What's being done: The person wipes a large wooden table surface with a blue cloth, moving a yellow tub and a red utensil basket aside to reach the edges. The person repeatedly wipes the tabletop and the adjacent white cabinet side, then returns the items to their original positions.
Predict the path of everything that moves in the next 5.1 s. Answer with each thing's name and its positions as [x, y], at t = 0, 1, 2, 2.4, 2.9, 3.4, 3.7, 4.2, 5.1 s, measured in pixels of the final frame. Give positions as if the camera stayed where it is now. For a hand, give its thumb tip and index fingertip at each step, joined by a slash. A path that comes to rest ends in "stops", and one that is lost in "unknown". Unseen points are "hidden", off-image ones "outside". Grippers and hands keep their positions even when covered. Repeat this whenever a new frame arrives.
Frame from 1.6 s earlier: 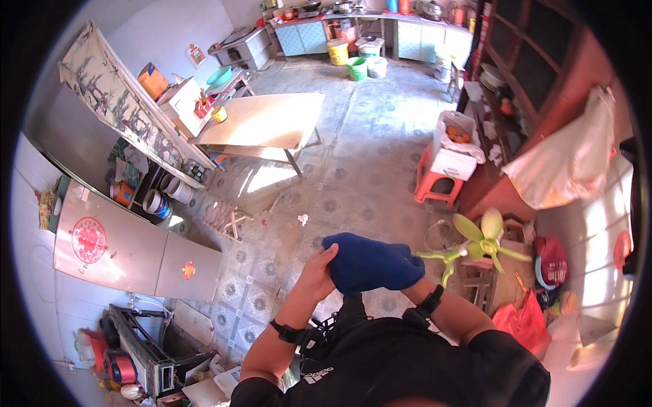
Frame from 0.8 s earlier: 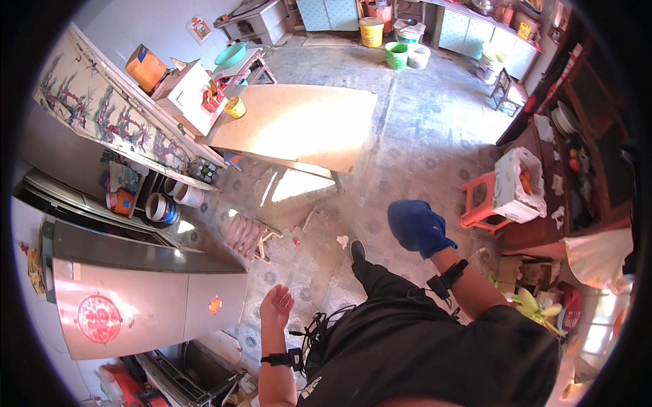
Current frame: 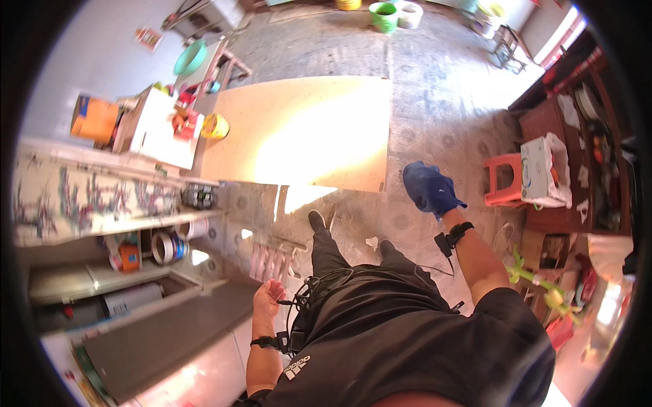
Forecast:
blue cloth: [431, 189] [354, 186] [303, 162] [312, 164] [382, 169] [298, 154] [267, 155] [266, 159] [264, 159]
yellow tub with printed lid: [214, 126] [214, 126] [214, 126] [214, 126] [214, 126] [214, 126] [214, 126] [217, 122] [207, 155]
left hand: [267, 283]/[272, 281] [254, 181]/[257, 181] [259, 157]/[262, 152] [262, 156]/[263, 150] [262, 160]/[265, 153] [265, 155]/[267, 146] [237, 146]/[228, 139] [209, 125]/[214, 124] [193, 165]/[198, 159]
right hand: [420, 187]/[415, 179] [336, 192]/[341, 185] [293, 162]/[294, 148] [312, 160]/[310, 157] [378, 166]/[385, 167] [289, 158]/[288, 150] [262, 161]/[258, 153] [268, 170]/[270, 159] [269, 167]/[268, 158]

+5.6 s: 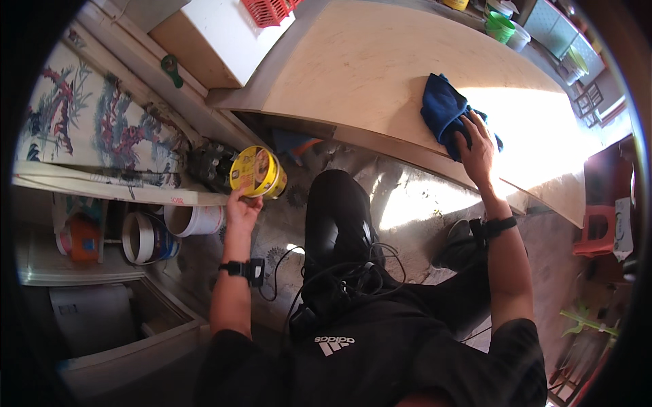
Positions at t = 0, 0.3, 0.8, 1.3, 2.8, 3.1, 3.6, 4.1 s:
blue cloth: [451, 117] [451, 116] [452, 119] [452, 118] [330, 39] [325, 24] [320, 6] [313, 13]
yellow tub with printed lid: [259, 174] [289, 137] [298, 128] hidden hidden hidden hidden hidden
left hand: [241, 187]/[247, 182] [276, 146]/[278, 143] [284, 117]/[287, 117] [280, 116]/[281, 114] [321, 45]/[323, 33] [318, 30]/[319, 20] [317, 8]/[313, 2] [307, 18]/[301, 14]
right hand: [459, 134]/[464, 117] [464, 135]/[468, 116] [462, 139]/[466, 120] [457, 139]/[464, 118] [471, 154]/[478, 140] [473, 159]/[480, 143] [472, 166]/[479, 149] [471, 162]/[479, 142]

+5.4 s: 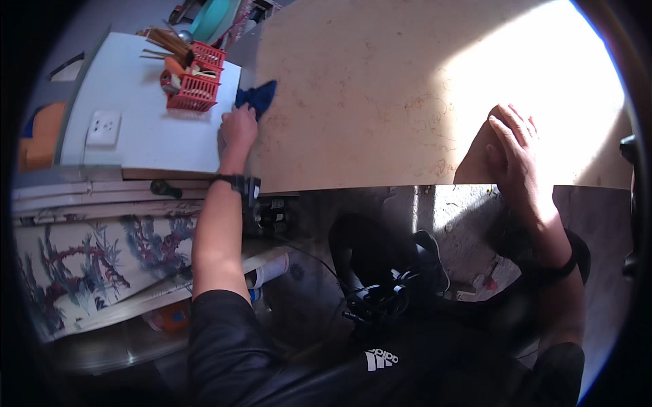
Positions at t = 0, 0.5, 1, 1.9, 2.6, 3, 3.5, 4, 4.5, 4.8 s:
blue cloth: [256, 99] [257, 44] [255, 25] [288, 65] [330, 160] [245, 147] [242, 178] [256, 176] [308, 153] [383, 111]
left hand: [253, 112]/[247, 107] [256, 49]/[249, 50] [251, 30]/[245, 30] [289, 74]/[286, 68] [324, 187]/[326, 166] [251, 165]/[246, 151] [238, 197]/[237, 183] [254, 189]/[251, 180] [334, 162]/[330, 148] [425, 119]/[419, 104]
right hand: [496, 147]/[496, 117] [506, 163]/[500, 132] [499, 163]/[499, 140] [488, 150]/[492, 121] [492, 145]/[495, 121] [494, 143]/[497, 118] [493, 138]/[495, 114] [492, 135]/[494, 113] [494, 138]/[494, 116] [488, 134]/[490, 111]

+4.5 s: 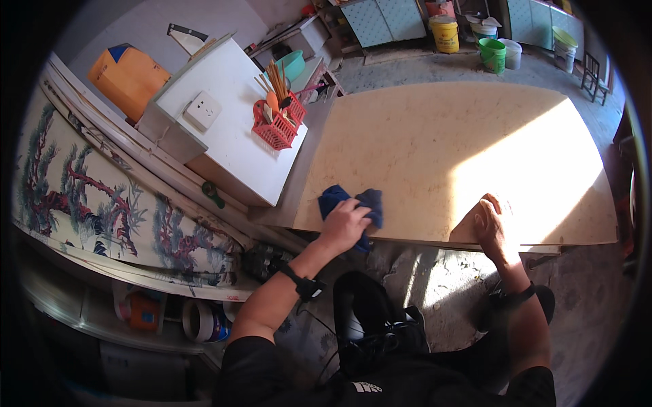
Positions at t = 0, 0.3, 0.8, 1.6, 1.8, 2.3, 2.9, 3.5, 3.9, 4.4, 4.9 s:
blue cloth: [351, 209] [412, 191] [441, 188] [546, 192] [596, 205] [603, 202] [569, 187] [446, 180] [410, 190] [522, 191] [608, 224]
left hand: [368, 220]/[368, 210] [439, 200]/[437, 191] [344, 186]/[339, 174] [331, 195]/[324, 184] [329, 197]/[322, 186] [336, 200]/[327, 188] [343, 199]/[332, 187] [345, 198]/[334, 186] [340, 197]/[333, 185] [335, 196]/[329, 185] [331, 195]/[324, 184]
right hand: [483, 217]/[485, 202] [480, 216]/[483, 199] [420, 206]/[426, 175] [545, 198]/[545, 191] [593, 198]/[595, 190] [601, 188]/[603, 188] [548, 174]/[554, 177] [411, 186]/[416, 179] [382, 213]/[383, 201] [514, 210]/[510, 201] [606, 221]/[608, 212]

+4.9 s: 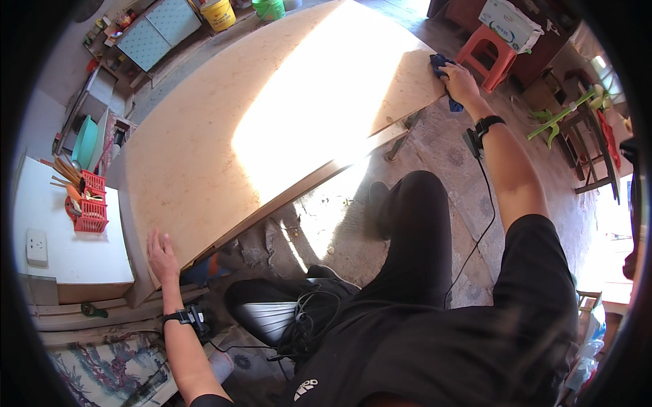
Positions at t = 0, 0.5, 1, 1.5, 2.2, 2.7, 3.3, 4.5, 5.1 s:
blue cloth: [445, 77] [360, 97] [252, 125] [195, 145] [176, 126] [221, 146] [210, 141] [249, 182] [234, 169]
left hand: [165, 236]/[155, 230] [170, 234]/[160, 228] [171, 233]/[160, 227] [166, 176]/[147, 140] [129, 135]/[111, 121] [166, 183]/[171, 157] [132, 146]/[132, 140] [219, 223]/[215, 214] [229, 227]/[219, 206]
right hand: [442, 76]/[439, 68] [334, 100]/[340, 99] [257, 79]/[248, 95] [175, 106]/[180, 113] [221, 65]/[215, 52] [175, 77]/[162, 83] [239, 62]/[238, 35] [309, 146]/[304, 148] [287, 178]/[271, 163]

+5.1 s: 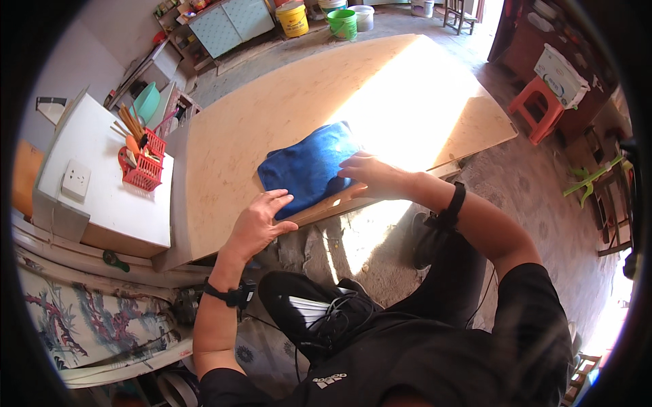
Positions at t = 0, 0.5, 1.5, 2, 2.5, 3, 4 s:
blue cloth: [309, 168] [315, 176] [408, 88] [433, 85] [280, 148] [337, 126] [505, 134]
left hand: [291, 219]/[287, 197] [272, 209]/[274, 202] [212, 227]/[206, 216] [219, 227]/[209, 216] [219, 222]/[211, 212] [213, 223]/[208, 213] [207, 220]/[201, 211]
right hand: [353, 188]/[343, 171] [366, 169]/[358, 167] [401, 96]/[398, 89] [436, 90]/[438, 91] [251, 162]/[252, 157] [319, 138]/[310, 128] [504, 122]/[509, 120]

